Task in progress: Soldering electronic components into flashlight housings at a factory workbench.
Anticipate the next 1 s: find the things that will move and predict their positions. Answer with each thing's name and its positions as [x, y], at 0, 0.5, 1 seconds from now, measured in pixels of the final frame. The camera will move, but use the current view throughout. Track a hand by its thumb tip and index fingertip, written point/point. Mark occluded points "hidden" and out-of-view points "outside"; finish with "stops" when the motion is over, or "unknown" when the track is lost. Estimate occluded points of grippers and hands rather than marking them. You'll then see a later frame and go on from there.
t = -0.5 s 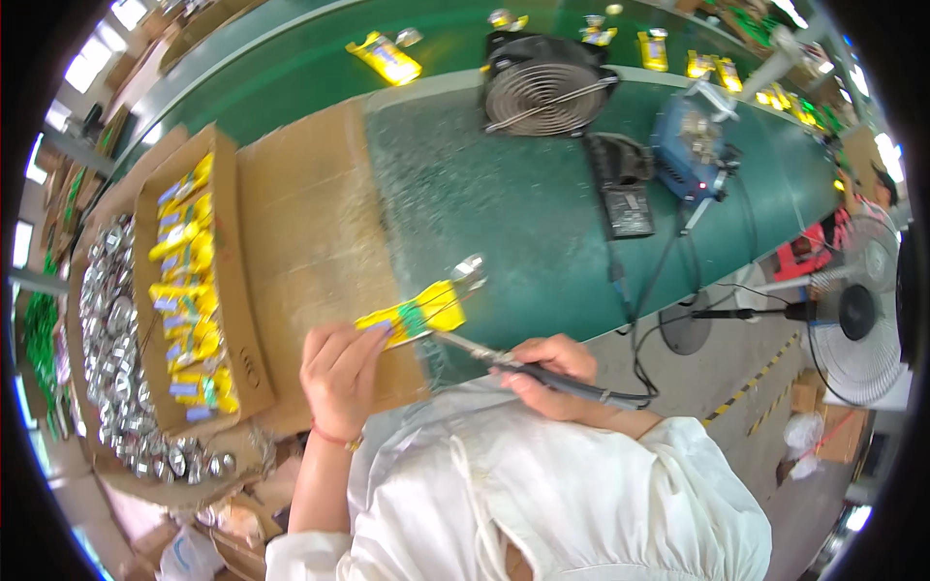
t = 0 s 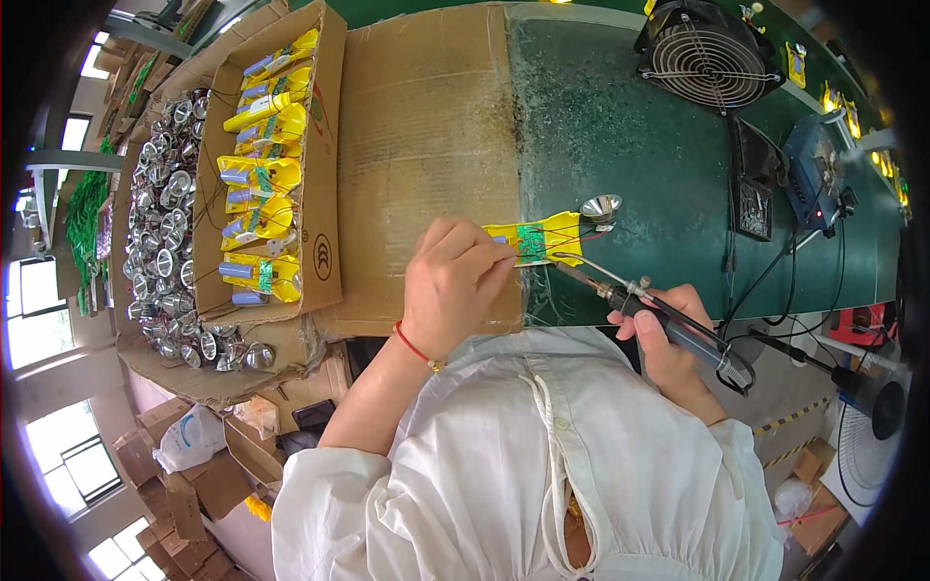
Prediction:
right hand: [638, 313]/[649, 300] [633, 301]/[641, 294] [632, 288]/[638, 287]

